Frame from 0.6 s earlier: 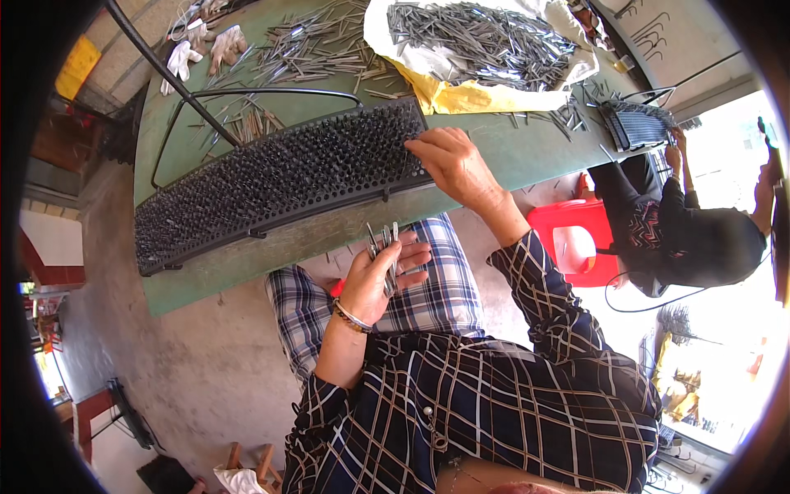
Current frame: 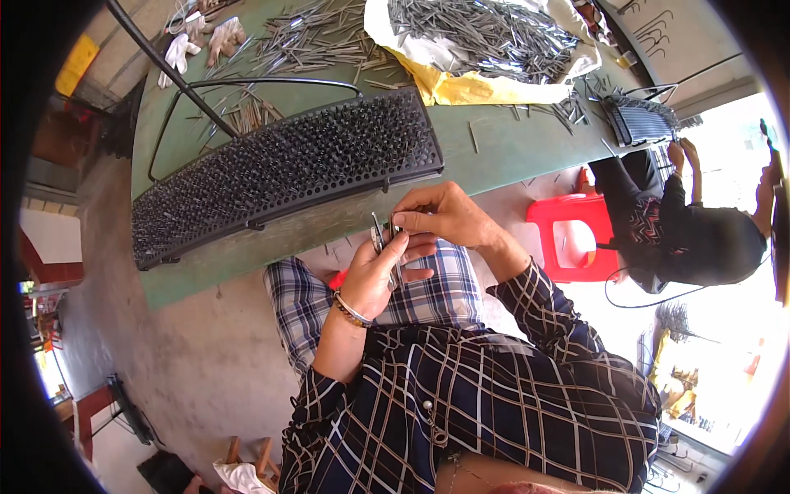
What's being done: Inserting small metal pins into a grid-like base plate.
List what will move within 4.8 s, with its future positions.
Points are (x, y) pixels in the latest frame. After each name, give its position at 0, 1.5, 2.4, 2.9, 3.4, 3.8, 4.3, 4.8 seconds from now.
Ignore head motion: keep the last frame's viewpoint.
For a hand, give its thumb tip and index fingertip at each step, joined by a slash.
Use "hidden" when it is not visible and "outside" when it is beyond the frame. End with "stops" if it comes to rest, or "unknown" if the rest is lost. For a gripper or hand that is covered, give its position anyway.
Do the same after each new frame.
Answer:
thin metal pin: hidden (410, 226) (420, 147) hidden hidden hidden hidden hidden
left hand: (402, 231)/(420, 225) (397, 225)/(413, 224) (394, 227)/(412, 227) (396, 229)/(414, 229) (405, 230)/(423, 230) (412, 248)/(420, 240) (405, 247)/(420, 241) (413, 242)/(429, 242)
right hand: (400, 221)/(398, 218) (407, 204)/(403, 200) (430, 144)/(425, 134) (429, 149)/(426, 139) (410, 205)/(403, 196) (428, 137)/(428, 123) (416, 170)/(415, 159) (418, 190)/(414, 192)

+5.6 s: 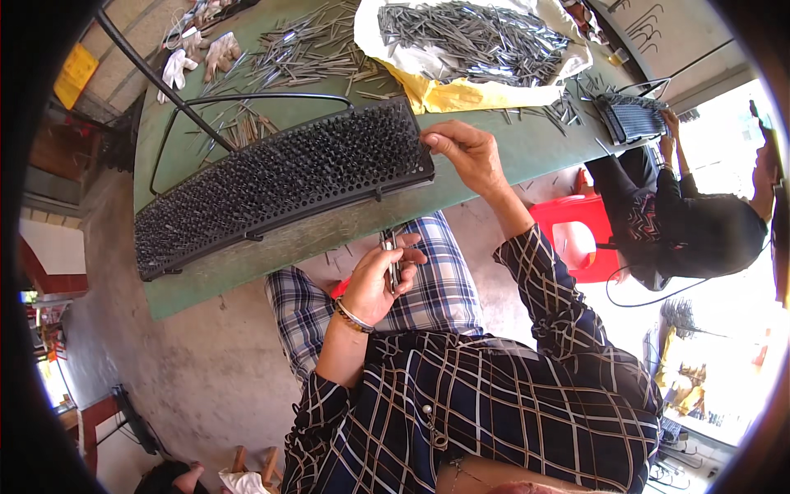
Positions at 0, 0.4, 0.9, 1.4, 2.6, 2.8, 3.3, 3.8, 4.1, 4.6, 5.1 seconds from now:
bunch of metal pins: (391, 261) (394, 264) (395, 265) (392, 262) (399, 225) (395, 218) (396, 210) (395, 210) (392, 210) (400, 231) (387, 244)
thin metal pin: hidden hidden hidden hidden (429, 160) (418, 195) (432, 128) (414, 127) hidden hidden hidden
thin metal pin: hidden hidden hidden hidden hidden hidden (413, 189) (410, 192) (407, 191) (431, 135) (414, 149)
left hand: (398, 248)/(416, 240) (399, 252)/(419, 239) (401, 252)/(418, 239) (404, 246)/(417, 233) (401, 208)/(418, 204) (409, 207)/(418, 210) (406, 204)/(418, 207) (406, 208)/(416, 204) (405, 206)/(414, 202) (407, 220)/(422, 213) (393, 228)/(409, 219)
right hand: (430, 140)/(425, 134) (426, 141)/(419, 137) (426, 158)/(419, 147) (406, 217)/(405, 214) (438, 144)/(431, 143) (428, 181)/(420, 181) (445, 125)/(446, 117) (421, 126)/(421, 119) (421, 132)/(422, 122) (437, 130)/(433, 121) (424, 157)/(420, 143)

